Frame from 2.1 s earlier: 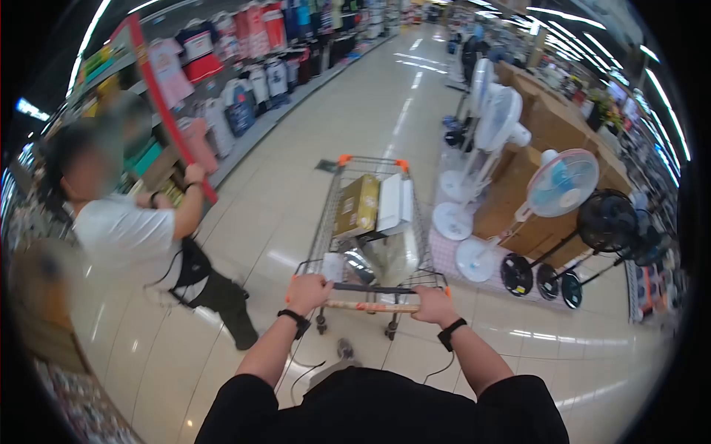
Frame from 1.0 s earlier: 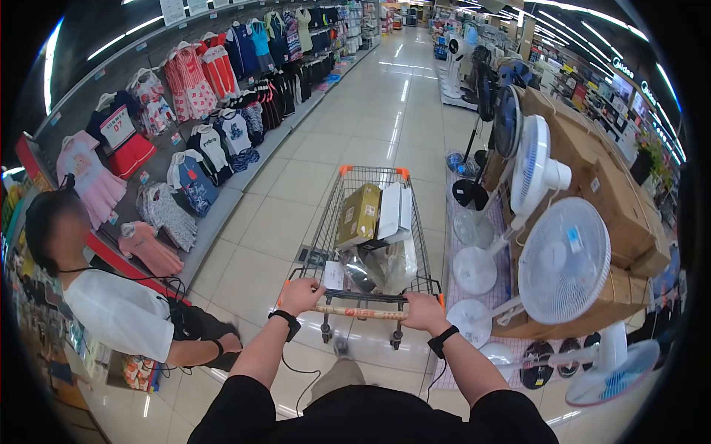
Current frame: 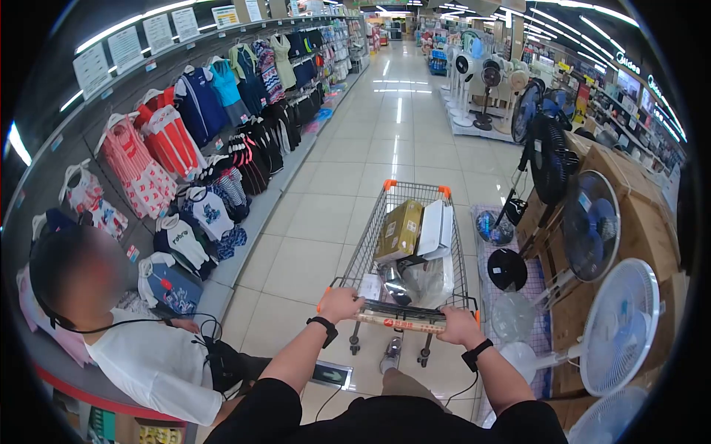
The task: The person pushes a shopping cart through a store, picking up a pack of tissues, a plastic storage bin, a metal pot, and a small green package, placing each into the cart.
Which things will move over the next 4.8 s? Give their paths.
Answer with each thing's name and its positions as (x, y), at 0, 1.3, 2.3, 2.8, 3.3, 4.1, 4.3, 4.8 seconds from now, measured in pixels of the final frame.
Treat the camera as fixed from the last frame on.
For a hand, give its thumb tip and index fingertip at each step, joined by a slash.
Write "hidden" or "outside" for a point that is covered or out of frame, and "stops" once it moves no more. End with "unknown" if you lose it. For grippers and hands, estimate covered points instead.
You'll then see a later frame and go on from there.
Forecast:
metal shopping cart with orange corners: (409, 255) (401, 126) (396, 88) (394, 77) (394, 69) (393, 61) (393, 59) (395, 55)
left hand: (363, 300)/(354, 298) (382, 146)/(374, 152) (381, 99)/(376, 104) (382, 86)/(378, 89) (382, 75)/(378, 78) (384, 65)/(381, 67) (385, 63)/(382, 65) (386, 58)/(383, 61)
right hand: (439, 335)/(444, 314) (422, 147)/(427, 153) (412, 101)/(415, 104) (409, 88)/(411, 90) (406, 78)/(408, 80) (405, 68)/(407, 70) (405, 66)/(407, 68) (403, 61)/(405, 62)

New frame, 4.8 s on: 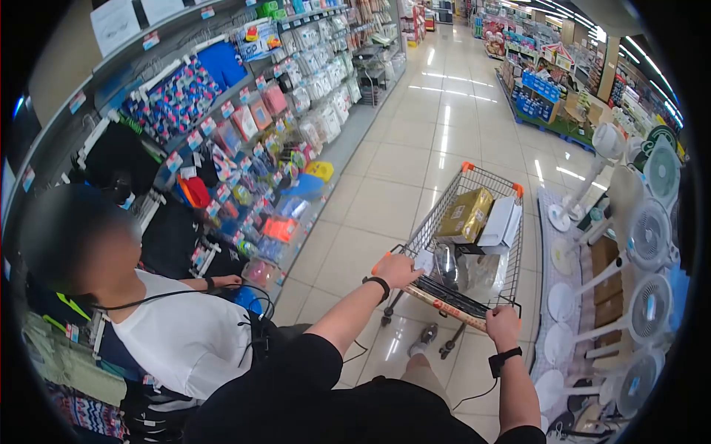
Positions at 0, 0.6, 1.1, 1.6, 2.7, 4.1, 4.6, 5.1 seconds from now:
metal shopping cart with orange corners: (469, 244) (474, 162) (467, 123) (466, 101) (463, 72) hidden hidden hidden
small green package: (267, 9) (267, 9) (267, 9) (267, 9) (267, 9) (267, 9) (267, 9) (253, 3)
left hand: (421, 272)/(409, 273) (440, 184)/(430, 188) (444, 138)/(435, 143) (444, 113)/(438, 117) (380, 112)/(377, 117) unknown
right hand: (490, 312)/(494, 315) (503, 209)/(506, 213) (495, 157)/(498, 161) (489, 128)/(492, 132) (461, 84)/(465, 86) unknown

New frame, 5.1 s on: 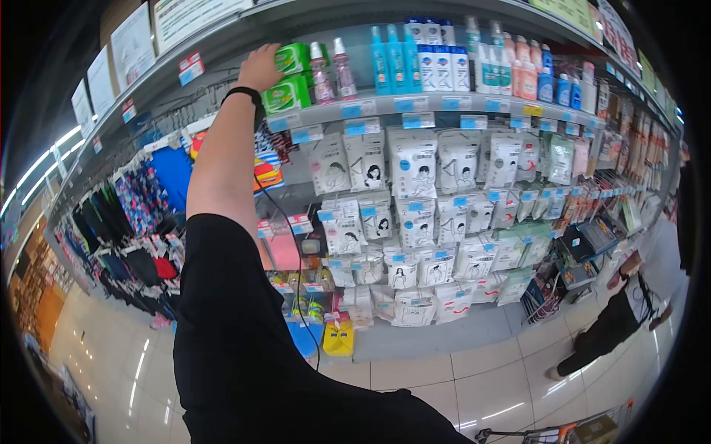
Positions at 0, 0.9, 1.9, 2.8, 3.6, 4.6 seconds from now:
metal shopping cart with orange corners: hidden (581, 439) outside hidden hidden hidden
small green package: (288, 106) (281, 49) (404, 343) hidden hidden hidden

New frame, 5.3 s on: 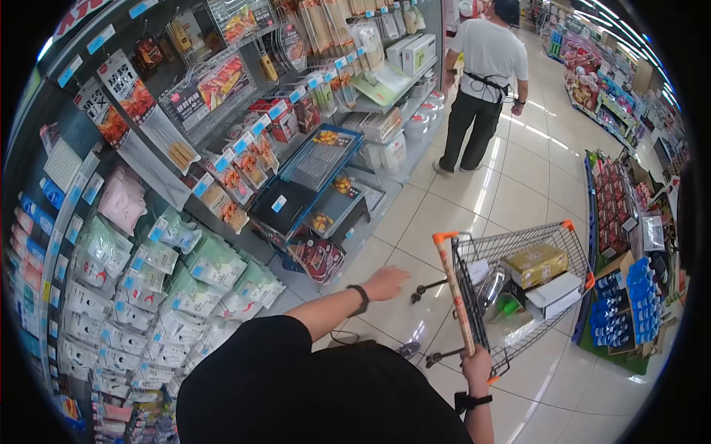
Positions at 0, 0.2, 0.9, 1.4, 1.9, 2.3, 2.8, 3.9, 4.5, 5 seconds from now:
metal shopping cart with orange corners: (513, 291) (526, 258) (526, 172) (521, 154) (522, 141) (525, 143) (525, 139) (521, 125) (522, 122) (530, 124)
left hand: (398, 289)/(405, 279) (337, 313)/(334, 313) (372, 276)/(363, 280) (390, 237)/(385, 241) (389, 255)/(384, 261) (397, 252)/(395, 257) (401, 249)/(400, 254) (395, 245)/(393, 251) (399, 229)/(396, 235) (401, 227)/(398, 233)
right hand: (464, 354)/(469, 354) (485, 311)/(492, 312) (522, 196)/(530, 218) (531, 171)/(540, 191) (530, 145)/(539, 161) (540, 155)/(534, 142) (535, 148)/(532, 139) (523, 132)/(535, 152) (522, 128)/(532, 148) (531, 134)/(542, 151)

